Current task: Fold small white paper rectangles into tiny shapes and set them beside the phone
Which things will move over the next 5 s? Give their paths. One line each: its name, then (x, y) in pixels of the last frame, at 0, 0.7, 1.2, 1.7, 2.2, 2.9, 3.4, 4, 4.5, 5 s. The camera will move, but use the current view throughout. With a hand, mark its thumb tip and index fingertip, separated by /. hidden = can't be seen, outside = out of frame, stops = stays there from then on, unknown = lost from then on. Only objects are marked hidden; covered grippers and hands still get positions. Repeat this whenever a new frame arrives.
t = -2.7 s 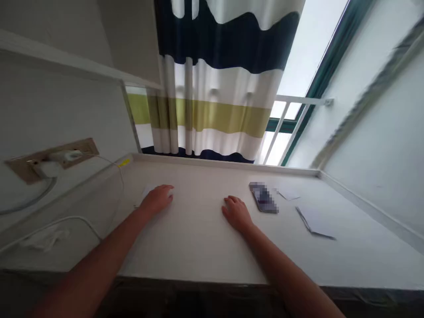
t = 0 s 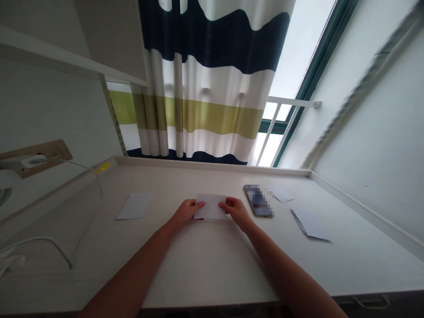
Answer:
small white paper rectangle: (211, 207) (210, 206) (214, 207) (212, 203) (214, 208) (212, 208) (211, 208) (210, 211) (212, 214) (211, 217)
left hand: (208, 202)/(208, 206) (207, 202)/(206, 207) (208, 205)/(210, 206) (207, 204)/(207, 204) (203, 202)/(210, 203) (211, 209)/(208, 196) (211, 209)/(209, 200) (210, 206)/(207, 208) (212, 208)/(209, 212) (211, 207)/(210, 213)

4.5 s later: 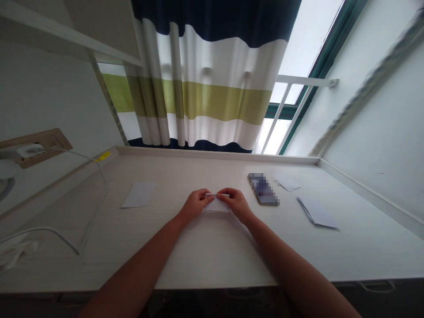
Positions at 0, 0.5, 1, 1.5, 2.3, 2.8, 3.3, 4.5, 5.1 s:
small white paper rectangle: (216, 202) (216, 205) (216, 206) (216, 204) (214, 206) (212, 205) (208, 205) (211, 201) (219, 196)
left hand: (216, 197)/(213, 200) (215, 196)/(215, 202) (214, 197)/(213, 202) (212, 196)/(215, 198) (214, 197)/(213, 203) (212, 193)/(212, 201) (211, 192)/(211, 199) (212, 191)/(213, 190) (214, 193)/(213, 192)
right hand: (217, 195)/(217, 196) (216, 196)/(218, 199) (219, 195)/(222, 199) (221, 195)/(220, 196) (218, 197)/(221, 197) (217, 198)/(219, 197) (214, 205)/(211, 201) (216, 202)/(216, 194) (218, 198)/(220, 192)

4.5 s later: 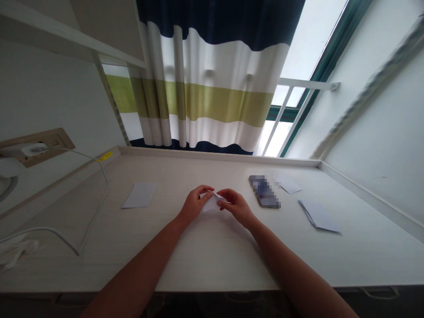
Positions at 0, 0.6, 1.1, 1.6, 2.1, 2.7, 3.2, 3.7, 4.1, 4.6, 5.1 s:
small white paper rectangle: (213, 202) (220, 198) (220, 197) (220, 200) stops
left hand: (213, 193)/(214, 192) (216, 195)/(214, 194) (216, 196)/(213, 197) (214, 195)/(215, 194) (217, 198)/(215, 194) (216, 198)/(214, 190) (216, 195)/(216, 199) stops
right hand: (217, 204)/(218, 195) (220, 200)/(222, 194) (221, 197)/(220, 194) (224, 199)/(220, 195) (227, 198)/(217, 198) (220, 200)/(217, 199) (219, 200)/(217, 198) (219, 200)/(217, 198) (219, 198)/(219, 193) stops

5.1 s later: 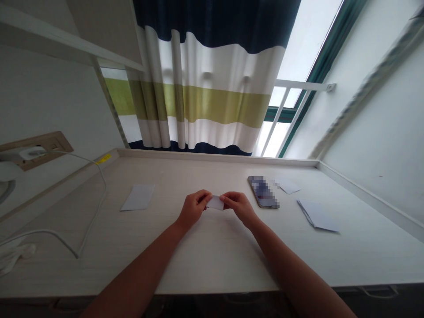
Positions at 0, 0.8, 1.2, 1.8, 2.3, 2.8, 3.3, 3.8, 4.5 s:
right hand: (219, 197)/(219, 202) (219, 197)/(219, 199) (214, 209)/(214, 197) (215, 209)/(217, 194) (220, 200)/(219, 192) (219, 197)/(218, 196) (217, 199)/(216, 200) (221, 202)/(215, 201) (218, 206)/(211, 203)

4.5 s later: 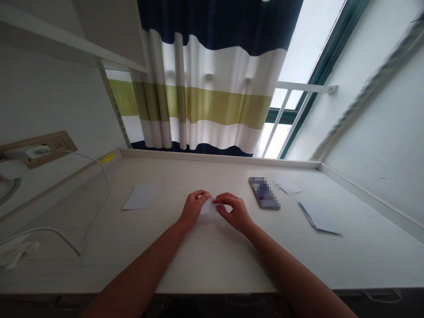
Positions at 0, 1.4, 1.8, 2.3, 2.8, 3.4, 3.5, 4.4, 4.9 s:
small white paper rectangle: (209, 207) (210, 205) (211, 206) (210, 198) (212, 203) (211, 201) (211, 200) (211, 200) (219, 205)
left hand: (211, 194)/(210, 198) (213, 195)/(213, 198) (214, 195)/(213, 199) (216, 200)/(212, 193) (217, 205)/(214, 196) (216, 202)/(210, 194) (216, 202)/(211, 194) (212, 199)/(207, 192) (217, 200)/(215, 197)
right hand: (219, 206)/(212, 203) (216, 204)/(215, 201) (215, 205)/(218, 200) (216, 203)/(219, 200) (218, 200)/(219, 202) (217, 202)/(218, 204) (217, 202)/(218, 204) (217, 202)/(216, 203) (220, 198)/(221, 201)

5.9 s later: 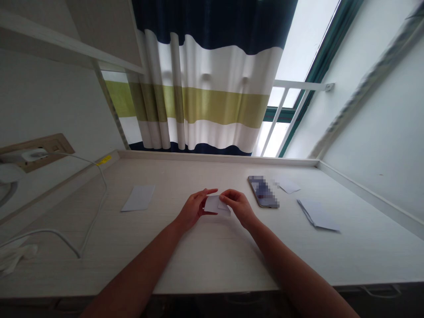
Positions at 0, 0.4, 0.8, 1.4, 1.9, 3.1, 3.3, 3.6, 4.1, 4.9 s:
left hand: (209, 191)/(217, 190) (219, 202)/(216, 201) (220, 204)/(219, 204) (219, 205)/(218, 205) (219, 204)/(216, 205) (220, 204)/(217, 207) (220, 204)/(219, 206) (219, 202)/(219, 205) (218, 199)/(220, 206) (213, 198)/(210, 202)
right hand: (219, 197)/(222, 199) (219, 197)/(221, 200) (217, 198)/(219, 200) (216, 199)/(218, 201) (216, 199)/(217, 201) (214, 201)/(215, 203) (216, 199)/(217, 203) (217, 198)/(220, 202) (219, 197)/(221, 200) (215, 208)/(213, 204)

